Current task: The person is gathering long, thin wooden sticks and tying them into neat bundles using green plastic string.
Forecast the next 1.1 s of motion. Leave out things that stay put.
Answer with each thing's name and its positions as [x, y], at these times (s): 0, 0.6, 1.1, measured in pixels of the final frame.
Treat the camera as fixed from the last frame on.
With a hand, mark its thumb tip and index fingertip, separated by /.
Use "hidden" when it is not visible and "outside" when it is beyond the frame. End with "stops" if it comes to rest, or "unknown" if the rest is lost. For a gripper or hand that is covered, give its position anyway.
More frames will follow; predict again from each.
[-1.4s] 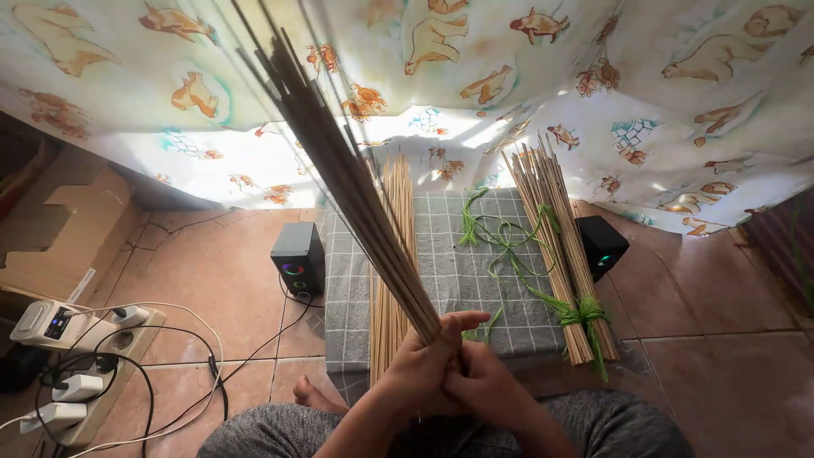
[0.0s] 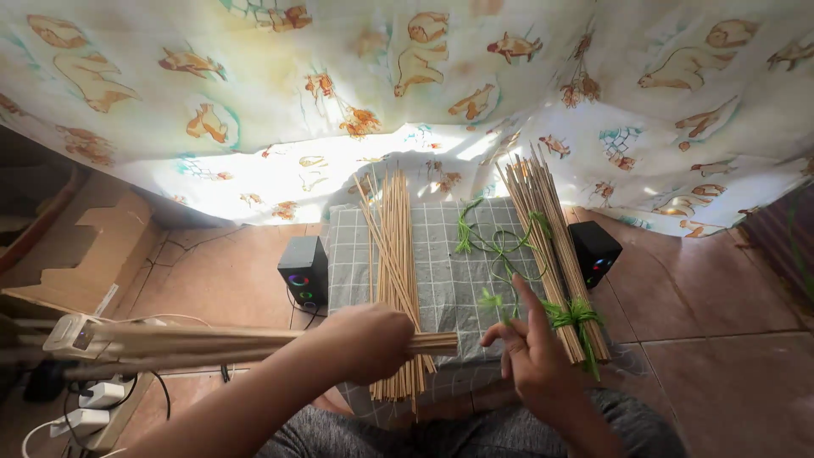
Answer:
bundle of thin wooden sticks: [235, 345] [450, 380] [455, 354]
green plastic string: [496, 308] [433, 318] [418, 322]
left hand: [399, 358]/[383, 361] [437, 417]/[428, 380] [422, 392]/[425, 392]
right hand: [502, 338]/[508, 285] [466, 359]/[457, 342] [458, 379]/[477, 323]

